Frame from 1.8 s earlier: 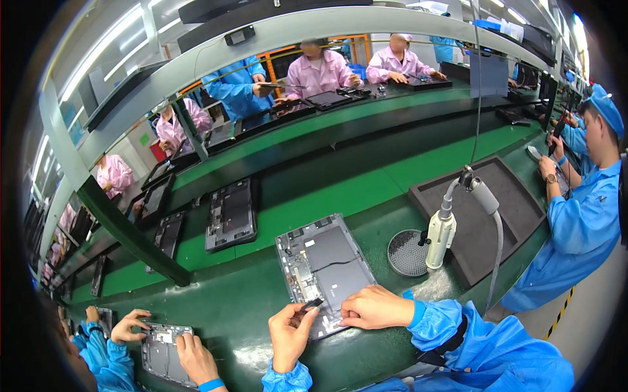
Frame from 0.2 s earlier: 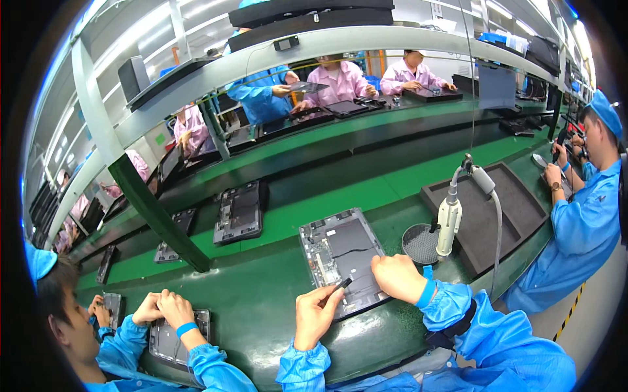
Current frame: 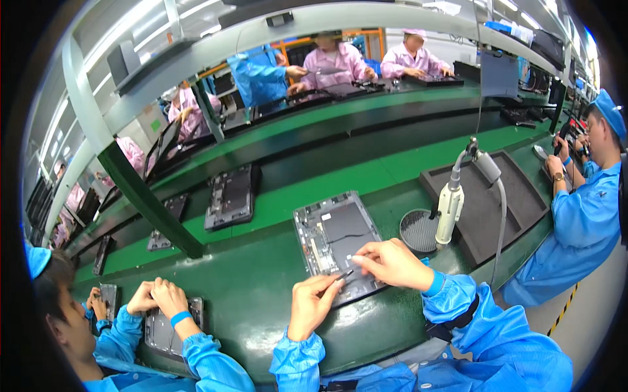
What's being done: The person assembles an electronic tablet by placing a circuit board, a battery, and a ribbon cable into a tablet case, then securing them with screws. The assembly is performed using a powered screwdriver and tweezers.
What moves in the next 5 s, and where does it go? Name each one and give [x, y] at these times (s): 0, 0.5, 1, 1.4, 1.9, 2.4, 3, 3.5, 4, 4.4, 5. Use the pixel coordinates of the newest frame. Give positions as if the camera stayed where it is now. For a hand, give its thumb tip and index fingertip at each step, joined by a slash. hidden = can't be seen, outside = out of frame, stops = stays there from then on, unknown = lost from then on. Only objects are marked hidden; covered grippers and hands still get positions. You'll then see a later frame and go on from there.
cream powered screwdriver: [448, 211] [448, 211] [448, 211] [448, 211] [448, 211] [460, 173] [451, 187] [443, 184] [441, 203] [395, 236] [393, 244]
small black wired speaker module: [344, 274] [330, 274] [345, 291] [340, 296] [355, 294] [359, 291] [354, 296] [355, 291] [360, 293] [363, 287] hidden
left hand: [340, 283]/[339, 275] [324, 279]/[330, 269] [331, 290]/[339, 280] [345, 305]/[341, 286] [359, 299]/[357, 286] [359, 295]/[360, 282] [351, 306]/[353, 289] [353, 301]/[354, 285] [360, 301]/[360, 288] [363, 296]/[364, 283] [363, 299]/[364, 284]
right hand: [359, 258]/[362, 256] [355, 283]/[352, 279] [355, 293]/[350, 287] [353, 296]/[350, 291] [446, 209]/[462, 188] [457, 164]/[438, 176] [448, 183]/[428, 190] [437, 182]/[424, 190] [468, 201]/[419, 209] [433, 235]/[373, 249] [411, 255]/[369, 259]

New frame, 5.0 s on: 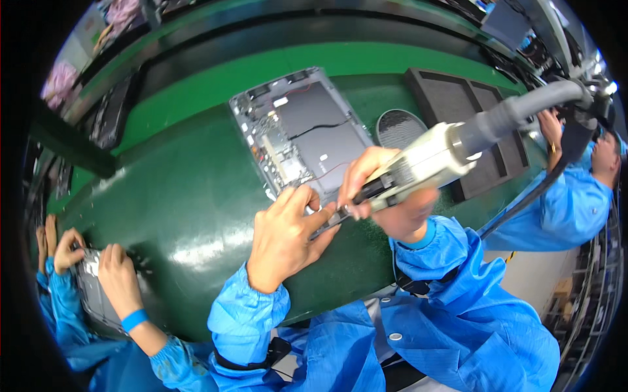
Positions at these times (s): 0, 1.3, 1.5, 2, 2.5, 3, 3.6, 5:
open gray tablet case with battery and circuit board: [302, 142] [302, 142] [302, 142] [302, 142] [302, 142] [302, 142] [310, 149] [219, 63]
cream powered screwdriver: [414, 169] [459, 107] [462, 110] [405, 165] [382, 184] [441, 140] [439, 133] [439, 133]
left hand: [328, 231]/[332, 211] [316, 237]/[318, 215] [307, 229]/[306, 209] [301, 199]/[299, 186] [303, 199]/[299, 189] [301, 191]/[298, 181] [276, 181]/[256, 151] [225, 155]/[224, 157]
right hand: [449, 195]/[352, 181] [452, 99]/[422, 109] [464, 102]/[428, 105] [469, 175]/[346, 180] [436, 206]/[326, 198] [458, 125]/[405, 127] [374, 194]/[390, 160] [286, 120]/[282, 116]

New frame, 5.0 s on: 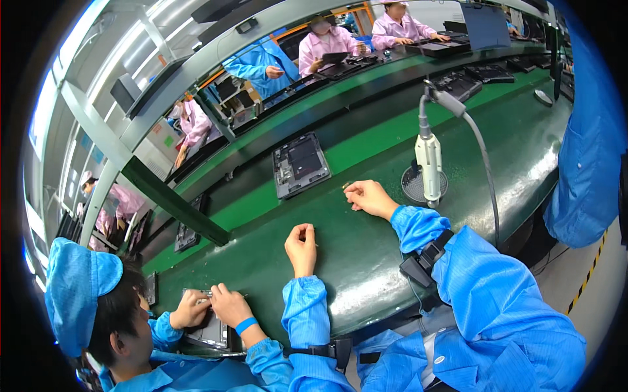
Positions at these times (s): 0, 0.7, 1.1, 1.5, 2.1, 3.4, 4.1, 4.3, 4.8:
open gray tablet case with battery and circuit board: [455, 87] [455, 87] [455, 87] [455, 87] [455, 87] [455, 87] [445, 86] [440, 87] [395, 106]
left hand: [311, 224]/[311, 226] [320, 205]/[309, 197] [319, 193]/[308, 186] [322, 196]/[318, 191] [338, 196]/[337, 197] [404, 145]/[401, 142] [437, 124]/[434, 115] [423, 120]/[423, 120] [366, 151]/[365, 146]
right hand: [349, 195]/[347, 192] [348, 230]/[343, 214] [343, 225]/[341, 203] [349, 227]/[346, 209] [349, 209]/[348, 206] [349, 241]/[351, 234] [381, 206]/[380, 198] [373, 212]/[372, 203] [370, 193]/[373, 186]

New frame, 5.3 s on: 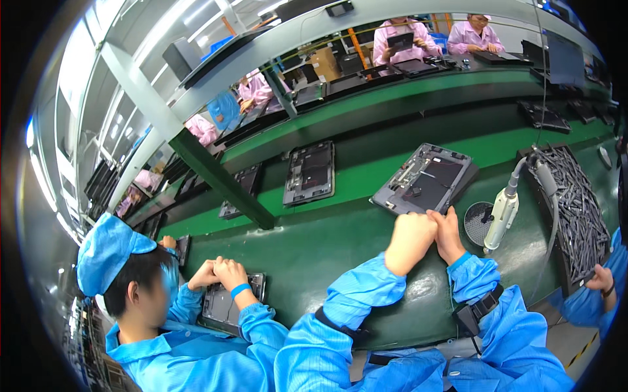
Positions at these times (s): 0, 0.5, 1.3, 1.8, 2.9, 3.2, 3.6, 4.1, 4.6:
open gray tablet case with battery and circuit board: [424, 182] [383, 231] [391, 228] stops
small black wired speaker module: [416, 191] [416, 191] [396, 265] [383, 257] [382, 258] [380, 259] [381, 262] [390, 263] [388, 272]
left hand: [429, 229]/[423, 226] [354, 237]/[345, 235] [396, 271]/[392, 254] [389, 260]/[380, 250] [389, 263]/[380, 251] [384, 264]/[377, 254] [383, 270]/[375, 257] [389, 275]/[386, 259] [380, 263]/[380, 259]
right hand: [430, 208]/[432, 202] [427, 244]/[423, 228] [398, 258]/[395, 257] [401, 274]/[404, 264] [408, 269]/[411, 265] [413, 272]/[416, 268] [423, 248]/[424, 245] [402, 263]/[400, 258] [403, 269]/[399, 267]

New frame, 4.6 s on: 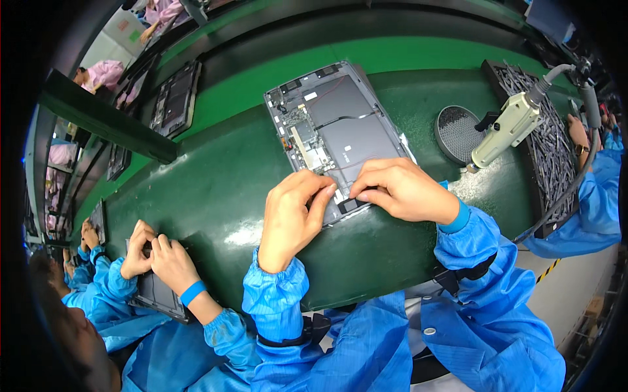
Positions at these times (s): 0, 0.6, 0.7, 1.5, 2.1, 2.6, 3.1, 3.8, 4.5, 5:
open gray tablet case with battery and circuit board: [339, 137] [339, 137] [339, 137] [333, 148] [330, 149] [340, 145] stops
cream powered screwdriver: [506, 129] [501, 131] [500, 132] [503, 98] [497, 90] [490, 95] [425, 150] [403, 159] [497, 100] [492, 98]
left hand: [328, 188]/[327, 183] [340, 218]/[333, 202] [337, 218]/[331, 201] [311, 205]/[287, 177] [307, 208]/[280, 179] [327, 204]/[271, 160] [346, 202]/[287, 148] [351, 204]/[289, 147] [340, 216]/[284, 154] [335, 214]/[282, 153]
right hand: [364, 195]/[356, 193] [497, 131]/[510, 121] [491, 129]/[491, 125] [483, 77]/[474, 86] [476, 70]/[468, 85] [474, 70]/[463, 78] [450, 150]/[384, 138] [382, 181]/[361, 160] [496, 84]/[469, 86] [477, 77]/[461, 85]

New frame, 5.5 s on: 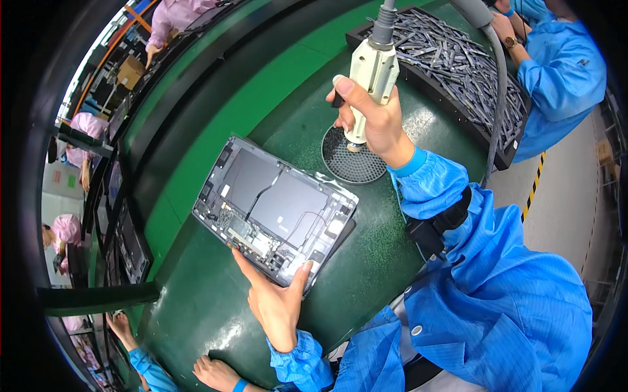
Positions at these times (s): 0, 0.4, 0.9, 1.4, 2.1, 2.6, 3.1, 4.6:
open gray tablet case with battery and circuit board: [275, 215] [275, 215] [275, 215] [275, 215] [275, 215] [269, 209] [272, 209] [168, 162]
cream powered screwdriver: [368, 88] [362, 90] [337, 162] [297, 252] [360, 185] [383, 149] stops
left hand: [302, 266]/[235, 249] [301, 263]/[232, 250] [304, 256]/[232, 246] [303, 256]/[235, 245] [301, 258]/[230, 244] [312, 246]/[234, 237] [277, 258]/[273, 267] [277, 208]/[274, 209]
right hand: [336, 82]/[335, 92] [340, 77]/[338, 84] [338, 137]/[305, 153] [316, 247]/[280, 248] [342, 171]/[313, 172] [397, 190]/[396, 165] [344, 206]/[343, 191] [277, 214]/[272, 205]

